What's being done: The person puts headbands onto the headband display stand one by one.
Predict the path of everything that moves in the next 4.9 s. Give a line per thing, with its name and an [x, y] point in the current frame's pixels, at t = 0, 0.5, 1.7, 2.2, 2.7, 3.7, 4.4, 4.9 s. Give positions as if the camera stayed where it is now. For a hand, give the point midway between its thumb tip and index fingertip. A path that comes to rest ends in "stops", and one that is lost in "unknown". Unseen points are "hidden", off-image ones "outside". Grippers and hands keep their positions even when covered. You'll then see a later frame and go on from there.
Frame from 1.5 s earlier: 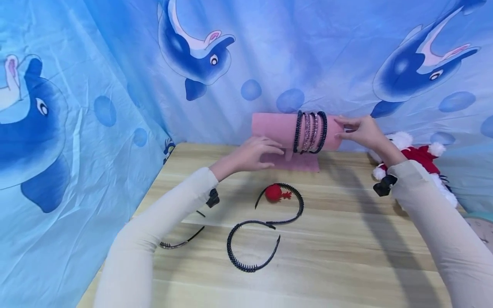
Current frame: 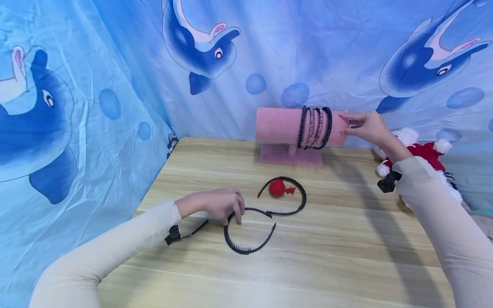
black toothed headband: [248, 231] [247, 217] [255, 215] [265, 209] [257, 185] [236, 142] [246, 124] [253, 122]
left hand: [229, 227] [226, 222] [236, 225] [246, 213] [243, 189] [228, 141] [243, 122] [250, 119]

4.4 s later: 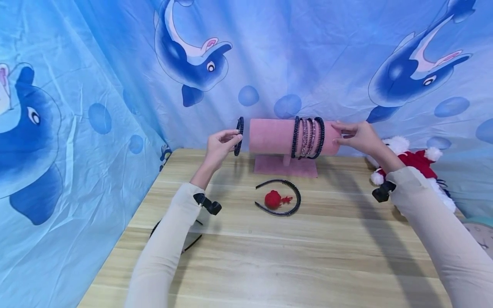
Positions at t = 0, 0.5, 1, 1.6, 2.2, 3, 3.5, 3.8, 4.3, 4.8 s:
black toothed headband: [239, 136] [246, 133] [250, 134] stops
left hand: [236, 134] [243, 131] [245, 131] [246, 134] [247, 130] stops

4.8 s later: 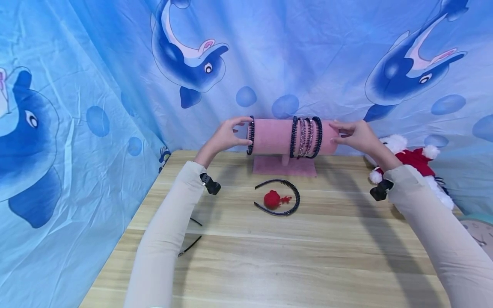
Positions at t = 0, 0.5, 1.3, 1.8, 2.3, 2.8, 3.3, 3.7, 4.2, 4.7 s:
black toothed headband: [251, 135] [252, 135] [257, 135] [267, 135] [276, 136] [287, 136] stops
left hand: [248, 130] [247, 134] [253, 134] [263, 134] [272, 133] [282, 134] [284, 134] [281, 136] [279, 164] [291, 197]

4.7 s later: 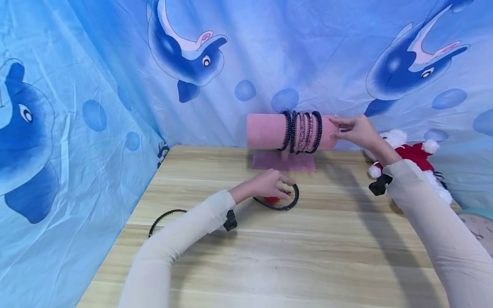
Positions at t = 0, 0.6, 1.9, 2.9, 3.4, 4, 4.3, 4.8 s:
black toothed headband: [279, 193] [283, 194] [284, 193] [250, 168] [233, 165] [233, 142] [238, 138] [244, 136]
left hand: [290, 192] [299, 204] [283, 209] [243, 159] [223, 148] [218, 130] [227, 127] [238, 127]

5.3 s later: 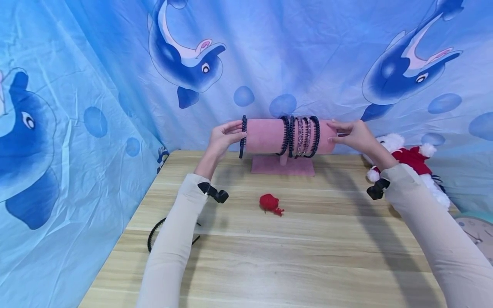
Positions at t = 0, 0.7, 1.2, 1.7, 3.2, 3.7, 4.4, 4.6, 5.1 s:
black toothed headband: [243, 136] [248, 135] [250, 136] [259, 135] hidden [279, 136] stops
left hand: [239, 127] [244, 127] [247, 130] [256, 131] unknown

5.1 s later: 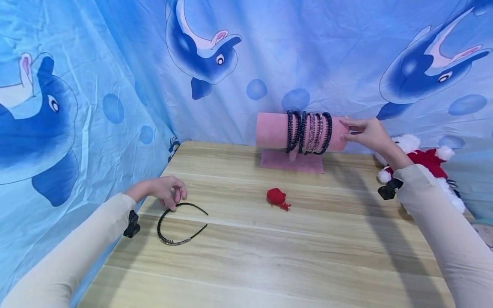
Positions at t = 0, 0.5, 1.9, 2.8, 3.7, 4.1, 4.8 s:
black headband with rhinestones: [180, 223] [184, 216] [212, 197] [230, 174] [238, 149] [245, 134] [258, 129]
left hand: [173, 206] [174, 202] [202, 182] [218, 164] [228, 143] [236, 128] [254, 120]

